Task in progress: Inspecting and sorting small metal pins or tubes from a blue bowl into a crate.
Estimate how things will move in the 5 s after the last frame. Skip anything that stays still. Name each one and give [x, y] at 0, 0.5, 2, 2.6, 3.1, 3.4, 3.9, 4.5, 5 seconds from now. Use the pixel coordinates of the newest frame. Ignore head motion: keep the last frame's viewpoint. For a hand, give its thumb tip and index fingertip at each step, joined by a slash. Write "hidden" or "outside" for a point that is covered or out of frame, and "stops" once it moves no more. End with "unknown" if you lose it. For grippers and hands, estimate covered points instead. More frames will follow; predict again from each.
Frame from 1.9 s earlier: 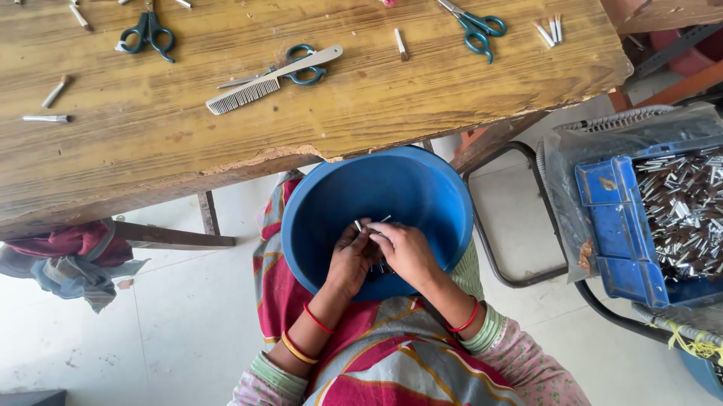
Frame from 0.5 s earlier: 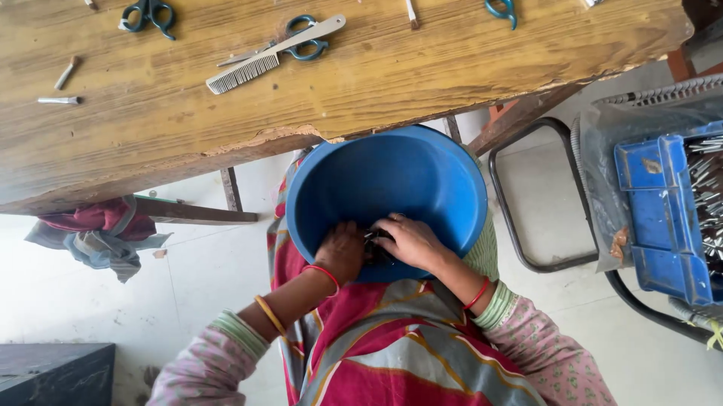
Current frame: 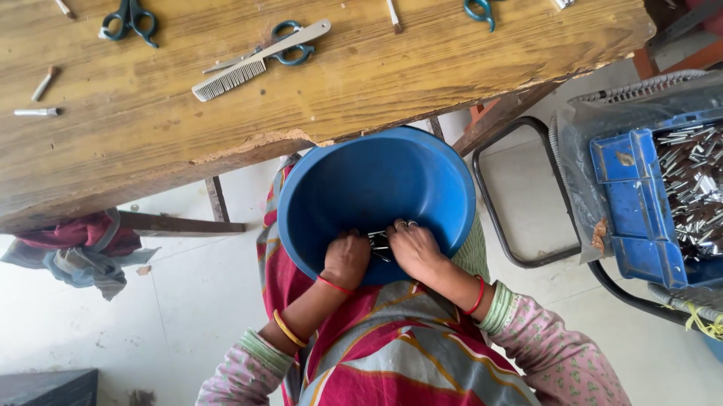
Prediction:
bunch of small metal tubes with brown bristles: [378, 242] [373, 232] hidden [371, 220] [361, 215] [368, 219] [372, 222] [371, 210] [347, 215]
left hand: [368, 250]/[361, 252] [361, 216]/[371, 208] unknown
right hand: [396, 239]/[396, 238] [368, 242]/[372, 204] [391, 243]/[377, 211] [362, 234]/[350, 190] [395, 177]/[396, 174] [387, 189]/[383, 183] [392, 222]/[395, 220] [364, 232]/[361, 190] [397, 230]/[403, 226]

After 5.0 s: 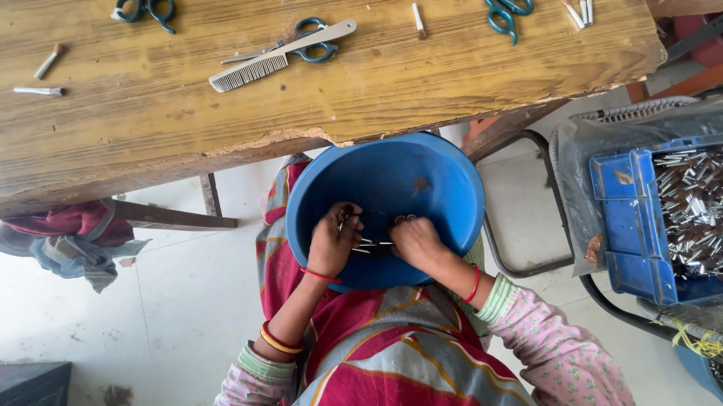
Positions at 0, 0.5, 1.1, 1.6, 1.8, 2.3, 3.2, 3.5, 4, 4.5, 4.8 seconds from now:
bunch of small metal tubes with brown bristles: [352, 231] [361, 239] [380, 243] [379, 242] [377, 238] [377, 235] [364, 233] [347, 239] [349, 239] [358, 237] [340, 238]
left hand: [356, 222]/[360, 212] [350, 229]/[351, 211] [366, 244]/[367, 241] [365, 247]/[367, 253] [361, 241]/[360, 238] [390, 240]/[388, 239] [373, 235]/[377, 221] [353, 221]/[356, 214] [349, 220]/[354, 210] [342, 215]/[358, 214] [318, 215]/[337, 211]
right hand: [400, 248]/[407, 243] [371, 249]/[378, 241] [401, 211]/[397, 197] [409, 231]/[404, 227] [400, 232]/[413, 228] [388, 230]/[387, 230] [397, 218]/[400, 217] [399, 244]/[403, 240] [383, 254]/[387, 247] [399, 217]/[396, 209] [381, 180]/[371, 159]

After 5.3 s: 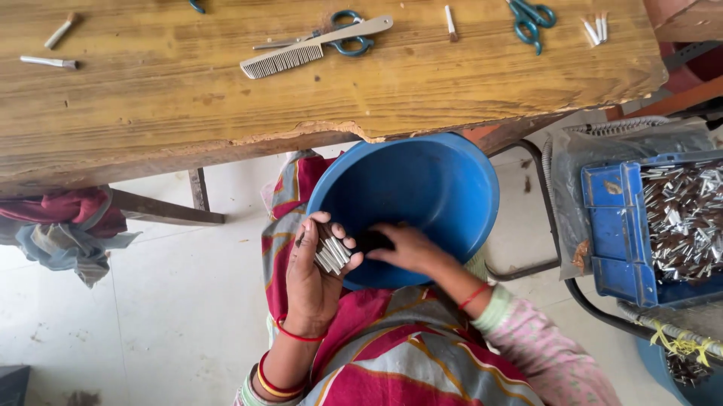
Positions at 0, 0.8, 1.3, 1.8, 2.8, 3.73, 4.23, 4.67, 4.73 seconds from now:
bunch of small metal tubes with brown bristles: [331, 250] [343, 250] [388, 250] [385, 233] [407, 211] [376, 237] [370, 225] [387, 241] [391, 241]
clump of loose brown bristles: [373, 240] [517, 276] [517, 276] hidden hidden hidden hidden hidden hidden
left hand: [305, 225]/[325, 218] [330, 226]/[343, 222] [389, 251]/[390, 218] [372, 250]/[382, 239] [370, 243]/[387, 212] [394, 236]/[372, 193] [384, 225]/[366, 190] [400, 240]/[389, 200] [400, 248]/[391, 199]
right hand: [374, 250]/[373, 225] [517, 246]/[537, 228] [377, 280]/[367, 224] [396, 216]/[413, 225] [406, 185]/[419, 200] [398, 220]/[393, 220] [398, 237]/[380, 228] [380, 258]/[373, 219] [380, 255]/[387, 228]

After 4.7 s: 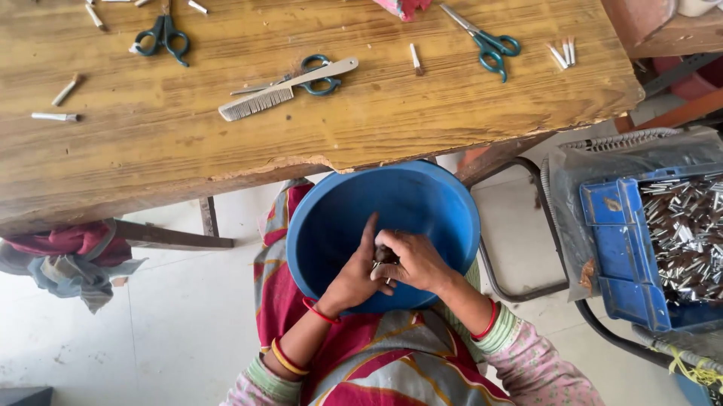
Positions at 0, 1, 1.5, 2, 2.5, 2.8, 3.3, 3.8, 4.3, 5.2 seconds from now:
bunch of small metal tubes with brown bristles: [382, 262] [384, 265] [380, 273] [375, 282] [369, 292] [355, 279] [350, 262] [365, 260] [369, 261] [356, 271]
grey plastic comb: [288, 88] [288, 88] [268, 66] [381, 203] [368, 256] [374, 255] [395, 235] [393, 236] [394, 232] [381, 255]
left hand: [392, 269]/[382, 220] [397, 259]/[404, 249] unknown
right hand: [370, 277]/[377, 250] [359, 216]/[383, 214] [270, 77]/[275, 60] [393, 202]/[395, 200] [361, 308]/[339, 260] [379, 255]/[377, 248] [393, 243]/[393, 235] [394, 242]/[385, 243] [390, 243]/[384, 244] [383, 259]/[377, 254]

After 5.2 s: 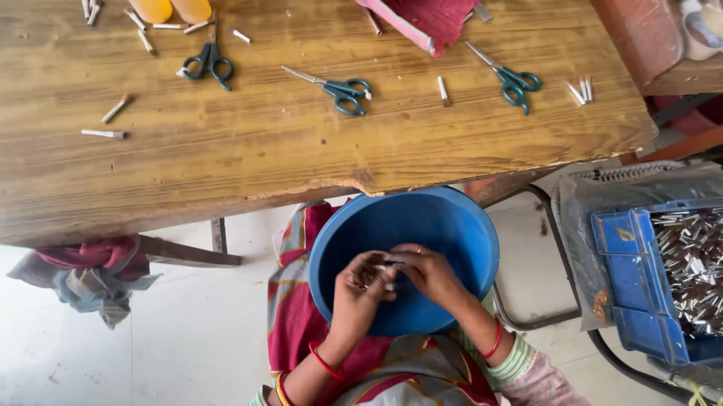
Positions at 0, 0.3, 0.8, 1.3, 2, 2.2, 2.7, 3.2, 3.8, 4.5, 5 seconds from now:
bunch of small metal tubes with brown bristles: [372, 277] [398, 289] [385, 290] [366, 281] [376, 266] [387, 271] [393, 277] [388, 274] [395, 281] [364, 278] [372, 268]
grey plastic comb: [398, 263] [369, 262] [370, 256] [390, 258] [414, 260] [404, 248] [408, 246] [412, 241] [377, 265] [391, 263] [400, 262]
left hand: [395, 277]/[384, 251] [395, 275]/[401, 267] [392, 284]/[395, 268] [368, 262]/[368, 249] [396, 275]/[369, 218] [400, 280]/[376, 218] [404, 286]/[371, 220] [402, 284]/[374, 220] [388, 272]/[390, 265] [366, 263]/[366, 246] [385, 275]/[367, 224]
right hand: [399, 267]/[393, 261] [386, 309]/[377, 263] [376, 324]/[365, 260] [386, 267]/[379, 258] [409, 253]/[400, 248] [412, 253]/[402, 245] [410, 253]/[402, 248] [413, 251]/[406, 250] [384, 309]/[370, 265] [380, 276]/[375, 269] [406, 260]/[391, 257]

